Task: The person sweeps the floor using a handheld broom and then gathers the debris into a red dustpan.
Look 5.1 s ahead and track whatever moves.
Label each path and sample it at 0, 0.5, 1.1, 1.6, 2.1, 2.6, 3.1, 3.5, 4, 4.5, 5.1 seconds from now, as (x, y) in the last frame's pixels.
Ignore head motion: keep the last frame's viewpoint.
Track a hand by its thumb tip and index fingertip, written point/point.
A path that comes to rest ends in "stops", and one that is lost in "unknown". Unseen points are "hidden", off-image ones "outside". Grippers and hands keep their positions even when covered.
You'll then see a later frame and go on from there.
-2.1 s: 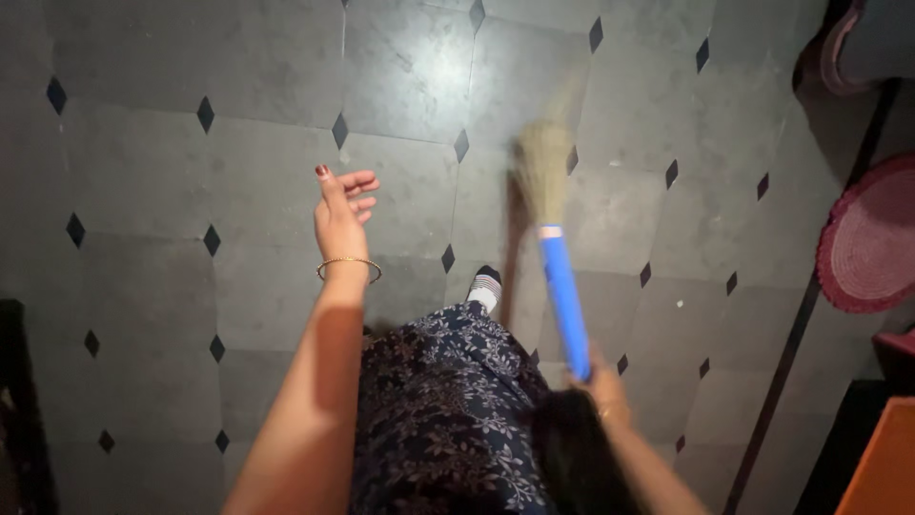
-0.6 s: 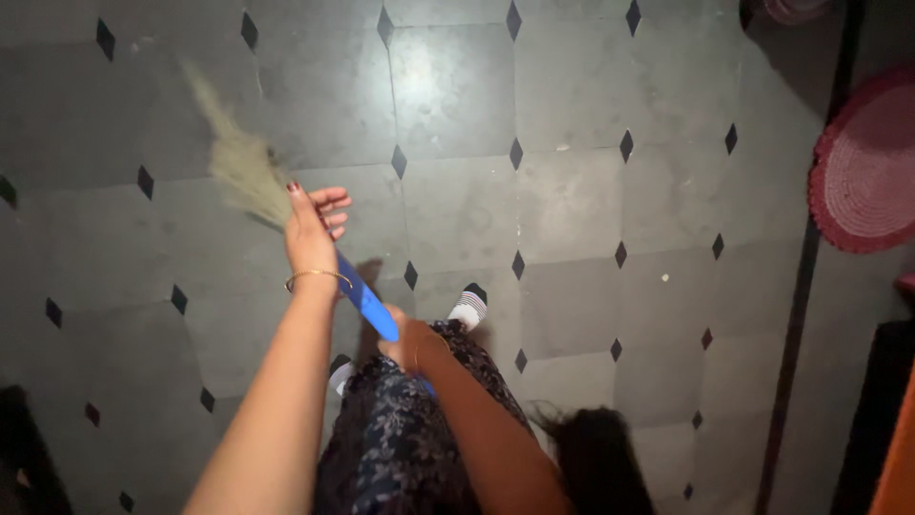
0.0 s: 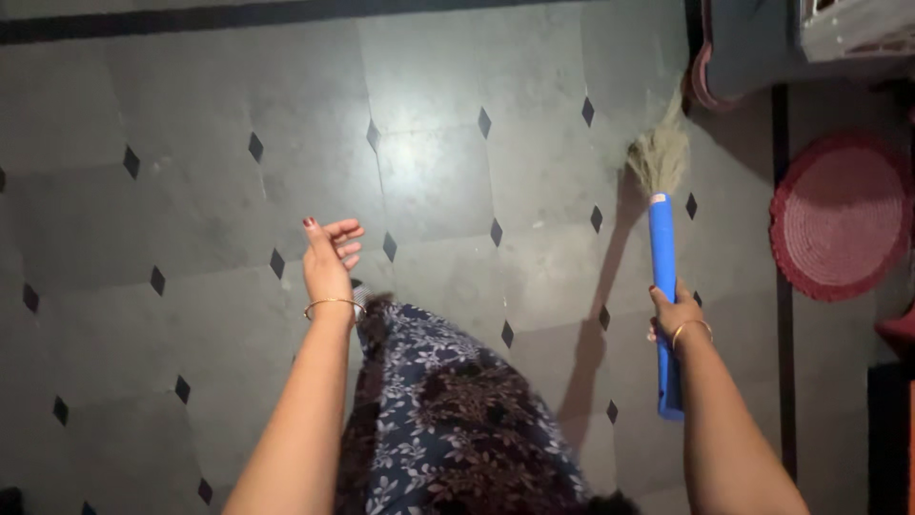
grass broom with blue handle: (662, 236) (363, 153) (603, 112) (392, 96) (402, 58) outside outside (394, 2) (198, 141) (537, 59) (350, 192)
left hand: (307, 221)/(355, 226) (235, 166)/(292, 174) (195, 147)/(254, 154) (185, 122)/(244, 130) (187, 113)/(244, 119) (269, 45)/(315, 54) (254, 51)/(302, 60) (231, 75)/(283, 77) (161, 151)/(223, 146) (150, 175)/(212, 168) (142, 164)/(210, 155)
right hand: (646, 289)/(654, 286) (406, 236)/(418, 205) (587, 174)/(599, 174) (428, 180)/(443, 152) (448, 147)/(467, 130) outside outside (463, 79)/(457, 35) (292, 191)/(277, 165) (551, 155)/(569, 126) (409, 291)/(415, 250)

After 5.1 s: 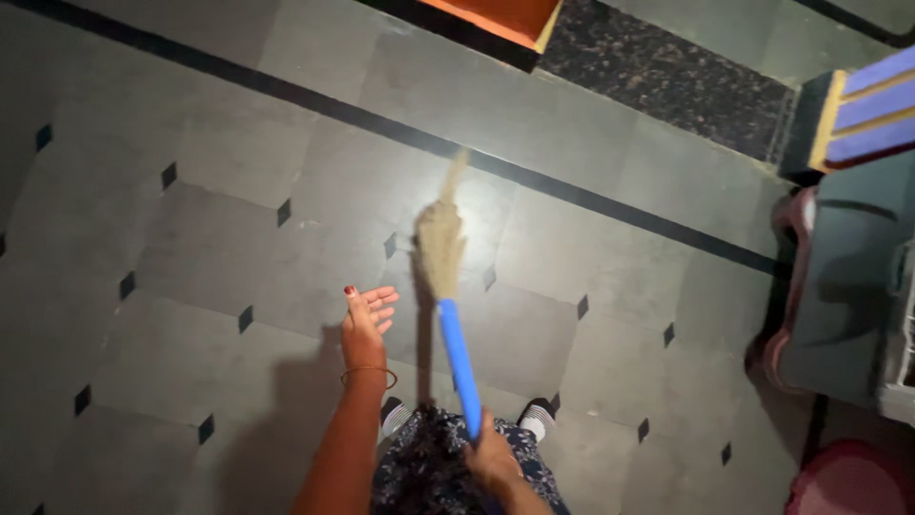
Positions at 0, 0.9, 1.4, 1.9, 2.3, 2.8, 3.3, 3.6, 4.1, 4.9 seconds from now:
grass broom with blue handle: (452, 326) (598, 253) (498, 211) (257, 167) (500, 199) (440, 311) (228, 245) (297, 471) (409, 436) (354, 409)
left hand: (347, 289)/(390, 290) (241, 313)/(297, 304) (220, 335)/(271, 323) (170, 329)/(230, 311) (194, 322)/(251, 302) (189, 374)/(251, 347) (145, 494)/(203, 444) outside/(237, 477) outside/(319, 498) outside
right hand: (469, 448)/(486, 407) (580, 339)/(595, 336) (497, 290)/(510, 282) (313, 229)/(323, 220) (532, 296)/(543, 287) (481, 419)/(493, 380) (318, 298)/(326, 274) (420, 456)/(416, 425) (494, 406)/(476, 391) (478, 397)/(444, 370)

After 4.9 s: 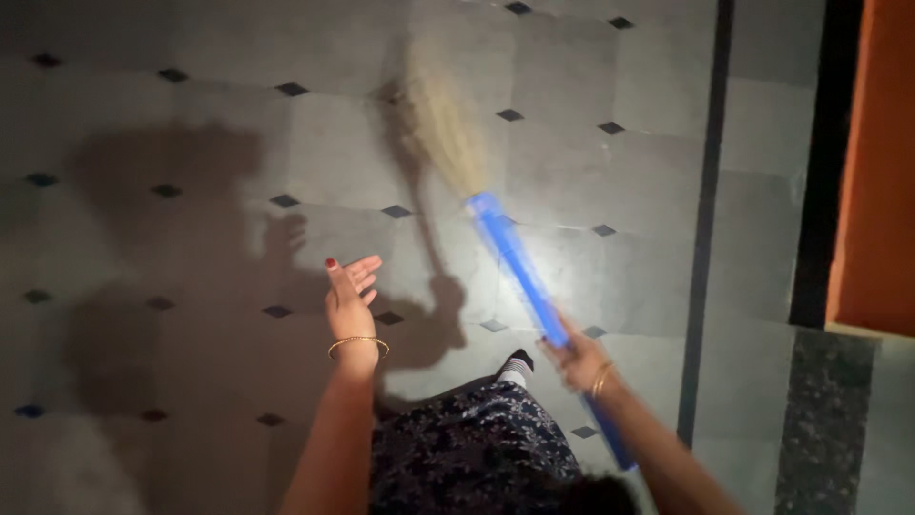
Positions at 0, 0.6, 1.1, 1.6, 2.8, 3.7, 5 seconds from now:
grass broom with blue handle: (496, 232) (226, 380) (464, 188) (601, 185) (217, 219) (258, 218) outside
left hand: (326, 263)/(373, 259) (151, 351)/(223, 320) (226, 328)/(287, 307) (246, 315)/(305, 296) outside/(14, 247) (24, 91)/(124, 105) outside
right hand: (550, 346)/(551, 308) (314, 408)/(300, 386) (495, 246)/(502, 220) (603, 268)/(613, 211) (266, 262)/(276, 235) (314, 294)/(329, 264) outside/(25, 380)

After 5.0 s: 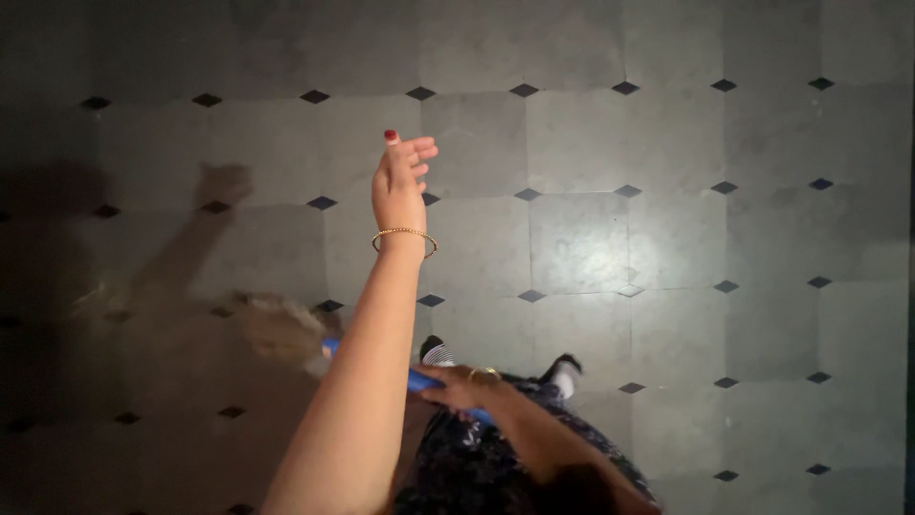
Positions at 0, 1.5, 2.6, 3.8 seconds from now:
grass broom with blue handle: (332, 351) (264, 382) (146, 310) (224, 233)
left hand: (389, 135)/(429, 141) (344, 148)/(359, 115) (16, 122)/(97, 103) outside/(36, 47)
right hand: (422, 396)/(415, 364) (360, 437)/(362, 407) (237, 372)/(234, 346) (263, 281)/(272, 254)

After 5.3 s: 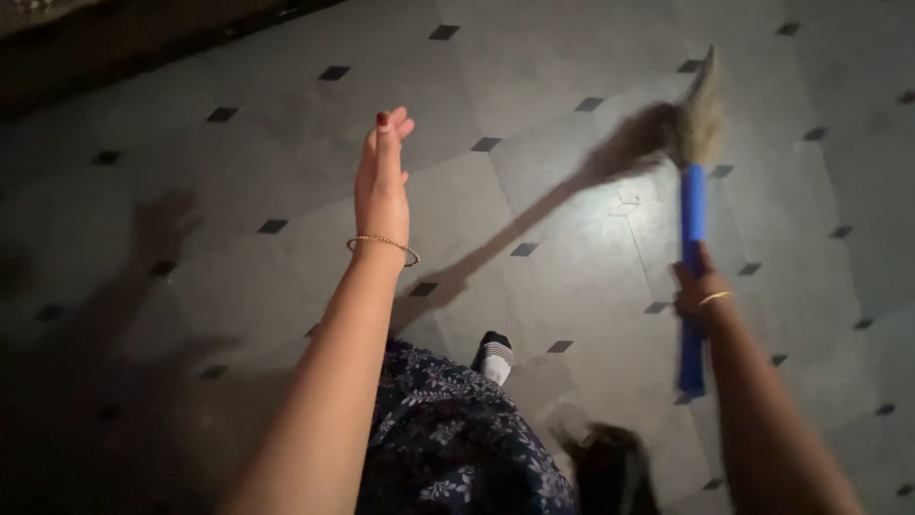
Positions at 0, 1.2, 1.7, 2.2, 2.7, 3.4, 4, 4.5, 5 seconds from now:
grass broom with blue handle: (693, 205) (584, 251) (632, 369) (639, 305) (667, 405) outside (580, 274) (369, 445) (473, 269)
left hand: (379, 123)/(395, 110) (495, 141)/(500, 140) (591, 125)/(579, 128) (663, 148)/(642, 151) (780, 165)/(743, 172) (761, 175)/(724, 191) (754, 276)/(722, 283) (732, 343)/(702, 345) (682, 315)/(657, 316)
right hand: (674, 275)/(692, 243) (575, 366)/(589, 338) (644, 479)/(643, 486) (624, 425)/(630, 427) (644, 511)/(648, 504) outside (491, 305)/(527, 316) (301, 405)/(283, 405) (376, 253)/(386, 270)

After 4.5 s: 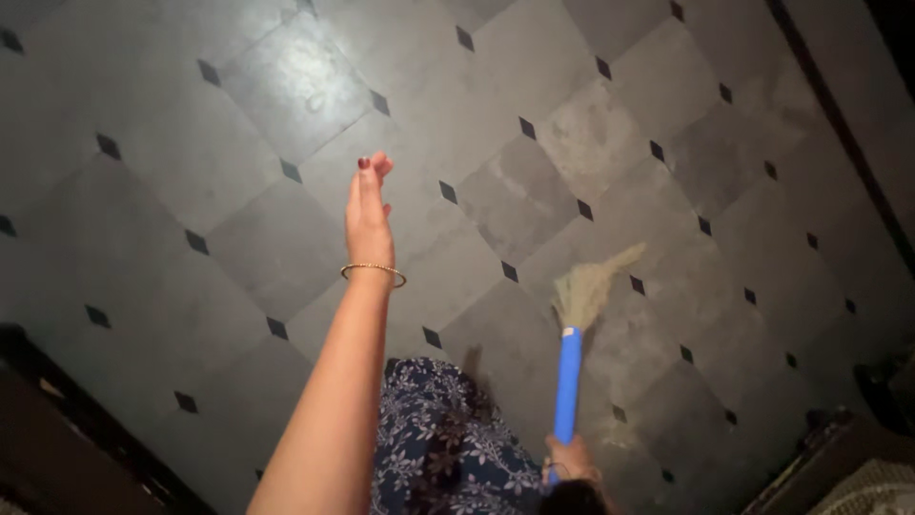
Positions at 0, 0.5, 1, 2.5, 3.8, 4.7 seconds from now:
grass broom with blue handle: (570, 358) (390, 324) (657, 400) (562, 482) (631, 416) (550, 253)
left hand: (358, 164)/(378, 151) (341, 244)/(361, 219) (384, 312)/(399, 279) (347, 322)/(368, 292) (296, 244)/(320, 227) (405, 166)/(415, 160)
right hand: (546, 430)/(550, 444) (398, 423)/(413, 399) (610, 460)/(614, 459) outside (604, 432)/(598, 439) (531, 345)/(539, 351)

